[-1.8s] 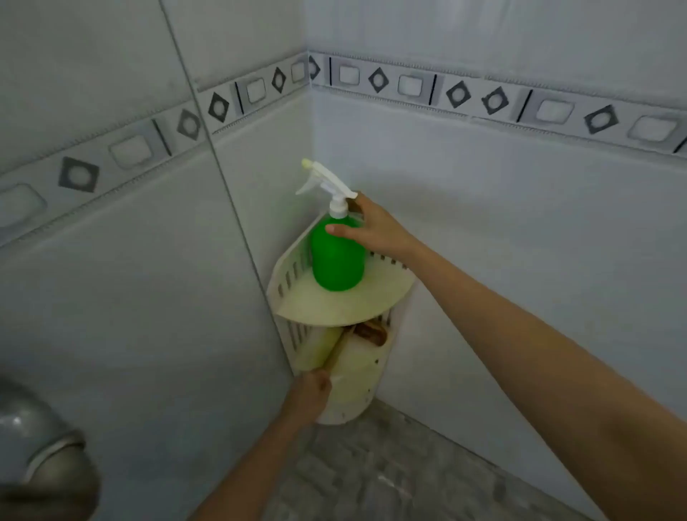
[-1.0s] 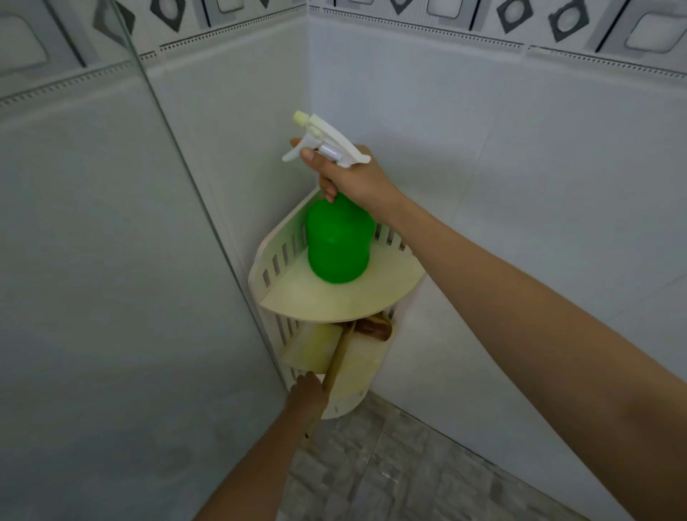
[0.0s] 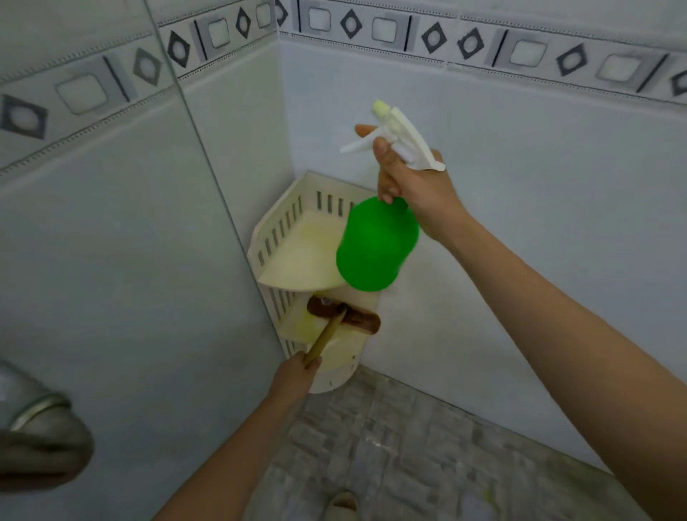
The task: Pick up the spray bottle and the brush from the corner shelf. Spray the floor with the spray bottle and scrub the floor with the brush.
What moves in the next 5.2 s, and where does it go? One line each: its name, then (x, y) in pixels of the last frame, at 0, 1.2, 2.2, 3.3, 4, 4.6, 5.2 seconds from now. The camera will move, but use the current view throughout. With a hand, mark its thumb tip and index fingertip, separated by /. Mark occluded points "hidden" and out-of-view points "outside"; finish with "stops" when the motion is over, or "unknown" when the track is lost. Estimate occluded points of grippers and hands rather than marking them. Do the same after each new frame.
green spray bottle: (382, 228) outside outside outside outside outside outside
wooden-handled scrub brush: (334, 324) outside outside outside outside outside outside
left hand: (320, 355)/(313, 368) outside outside outside outside outside outside
right hand: (376, 142)/(360, 134) outside outside outside outside outside outside

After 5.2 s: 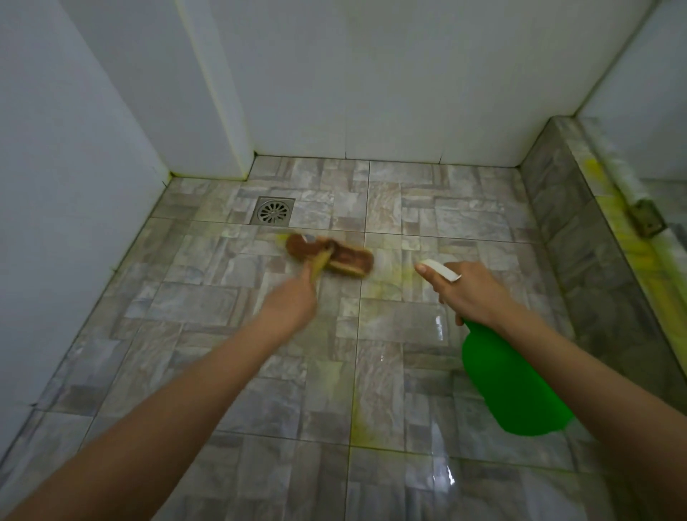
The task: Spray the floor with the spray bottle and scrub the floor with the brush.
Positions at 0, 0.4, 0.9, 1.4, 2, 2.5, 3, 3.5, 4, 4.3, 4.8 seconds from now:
green spray bottle: (510, 372) (485, 378) (441, 406) (374, 410) (354, 360) (366, 300) (384, 263) (402, 250) (384, 238) (394, 239) (406, 244)
wooden-handled scrub brush: (321, 261) (272, 269) (254, 359) (161, 423) (184, 304) (226, 236) (271, 213) (284, 180) (277, 169) (276, 158) (280, 149)
left hand: (309, 281)/(309, 262) (259, 293)/(256, 270) (231, 399)/(227, 360) (139, 478)/(136, 434) (180, 338)/(177, 338) (220, 261)/(225, 238) (258, 233)/(253, 242) (280, 202)/(274, 208) (266, 192)/(264, 193) (265, 176)/(262, 162) (277, 165)/(271, 149)
right hand: (417, 262)/(442, 293) (384, 277)/(410, 303) (322, 330)/(359, 346) (239, 355)/(289, 362) (244, 278)/(283, 297) (284, 211)/(317, 240) (317, 183)/(339, 213) (348, 171)/(363, 202) (337, 157)/(350, 189) (347, 157)/(357, 190) (360, 160)/(370, 193)

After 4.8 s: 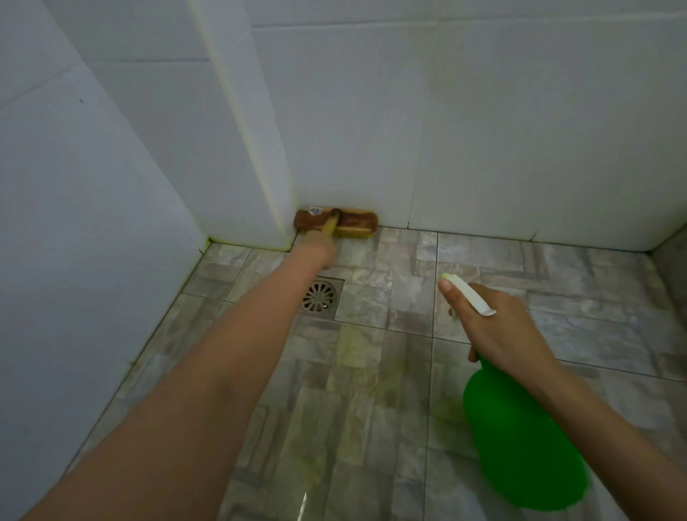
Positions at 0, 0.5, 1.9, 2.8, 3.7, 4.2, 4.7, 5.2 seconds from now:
green spray bottle: (520, 423) (550, 427) outside outside outside outside outside outside
wooden-handled scrub brush: (332, 224) (345, 233) (503, 259) (622, 276) (665, 382) (533, 430) (450, 333) (472, 395)
left hand: (326, 245)/(320, 223) (335, 253)/(339, 216) (488, 293)/(475, 279) (597, 310)/(592, 294) (628, 400)/(597, 381) (489, 442)/(467, 412) (424, 357)/(404, 336) (428, 416)/(412, 397)
right hand: (446, 278)/(454, 314) (489, 272)/(493, 312) outside/(672, 344) outside outside outside (647, 478)/outside (636, 433)/(642, 484)

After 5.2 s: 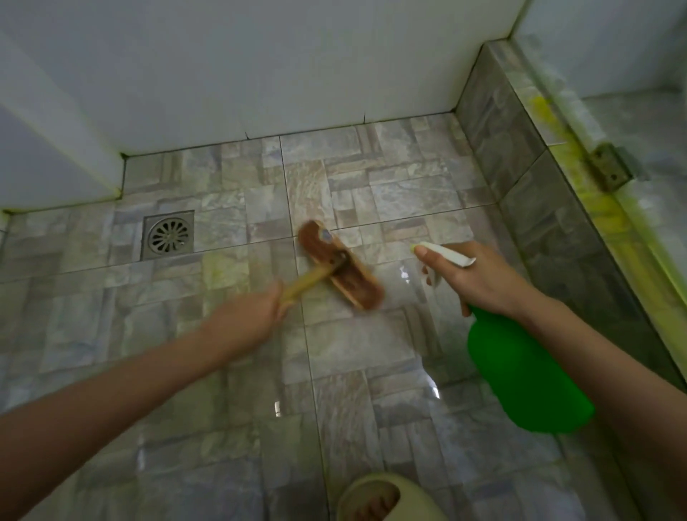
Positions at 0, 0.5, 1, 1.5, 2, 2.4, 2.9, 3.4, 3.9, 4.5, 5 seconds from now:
green spray bottle: (523, 363) (450, 334) (398, 333) (363, 327) (333, 337) (293, 334) (255, 317) (243, 300) (238, 297) (228, 296) (228, 310)
wooden-handled scrub brush: (325, 271) (235, 254) (209, 281) (184, 296) (51, 281) (30, 285) (19, 250) (23, 228) (22, 221) (54, 225) (20, 228)
left hand: (290, 300)/(278, 292) (232, 292)/(218, 301) (206, 321)/(197, 331) (181, 339)/(174, 346) (63, 311)/(67, 332) (40, 337)/(17, 295) (25, 289)/(3, 253) (22, 273)/(4, 238) (20, 259)/outside (48, 263)/(32, 238) (30, 261)/(7, 238)
right hand: (415, 245)/(429, 280) (352, 221)/(369, 261) (290, 233)/(311, 270) (252, 235)/(277, 273) (203, 248)/(242, 281) (175, 246)/(217, 284) (155, 242)/(194, 280) (147, 224)/(187, 264) (151, 225)/(192, 265) (146, 220)/(182, 259) (140, 236)/(176, 270)

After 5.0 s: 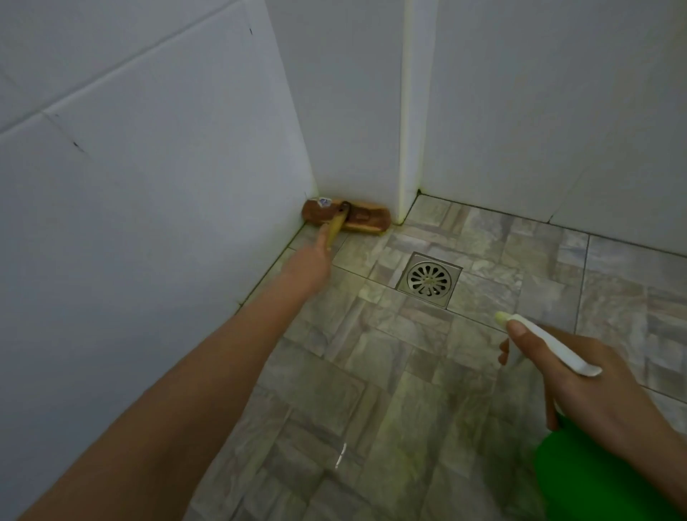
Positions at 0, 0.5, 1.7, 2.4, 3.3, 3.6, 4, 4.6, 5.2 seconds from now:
green spray bottle: (593, 473) (596, 490) (685, 479) outside (661, 508) (637, 502) (634, 503) (555, 501) outside
wooden-handled scrub brush: (338, 221) (346, 261) (456, 218) (432, 267) (377, 281) (353, 273) (334, 228) (297, 281) (299, 277)
left hand: (330, 249)/(325, 224) (328, 300)/(324, 267) (436, 255)/(435, 222) (404, 303)/(403, 268) (351, 317)/(351, 282) (335, 314)/(332, 279) (321, 252)/(317, 227) (284, 323)/(278, 290) (285, 316)/(280, 285)
right hand: (521, 318)/(499, 355) (503, 306)/(491, 357) (604, 306)/(577, 355) (610, 316)/(580, 362) (562, 304)/(537, 357) (548, 309)/(522, 362) (567, 311)/(515, 348) (520, 309)/(480, 339) (461, 318)/(423, 343)

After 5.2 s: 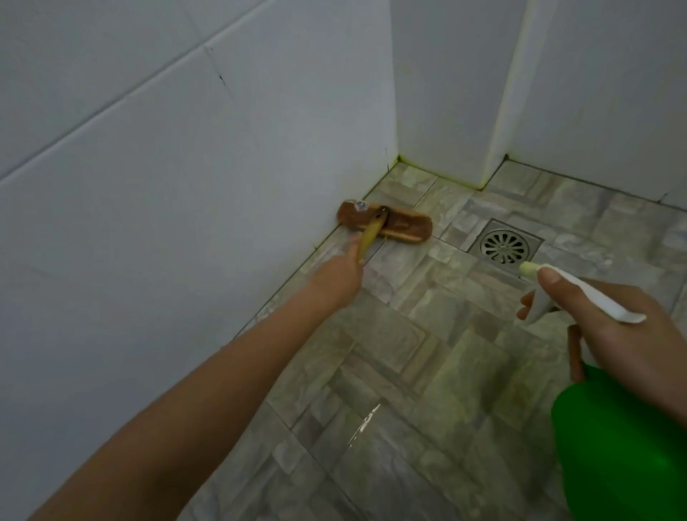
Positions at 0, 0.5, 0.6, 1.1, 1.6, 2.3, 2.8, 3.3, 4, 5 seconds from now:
green spray bottle: (620, 438) (623, 400) (622, 400) (638, 417) (610, 432) (441, 394) (438, 420) (390, 427) (351, 506) outside
wooden-handled scrub brush: (376, 227) (407, 191) (405, 210) (410, 206) (398, 214) (268, 353) (275, 342) (168, 468) outside (262, 361)
left hand: (359, 261)/(357, 233) (392, 224)/(387, 196) (382, 243)/(386, 214) (390, 238)/(389, 209) (379, 244)/(378, 217) (240, 399)/(242, 356) (248, 372)/(256, 336) outside/(126, 491) outside (232, 392)/(245, 355)
right hand: (571, 251)/(513, 282) (578, 241)/(534, 287) (573, 244)/(533, 293) (562, 258)/(544, 308) (522, 257)/(506, 305) (351, 257)/(364, 296) (350, 270)/(362, 309) (290, 283)/(314, 310) (227, 326)/(259, 354) (312, 349)/(342, 392)

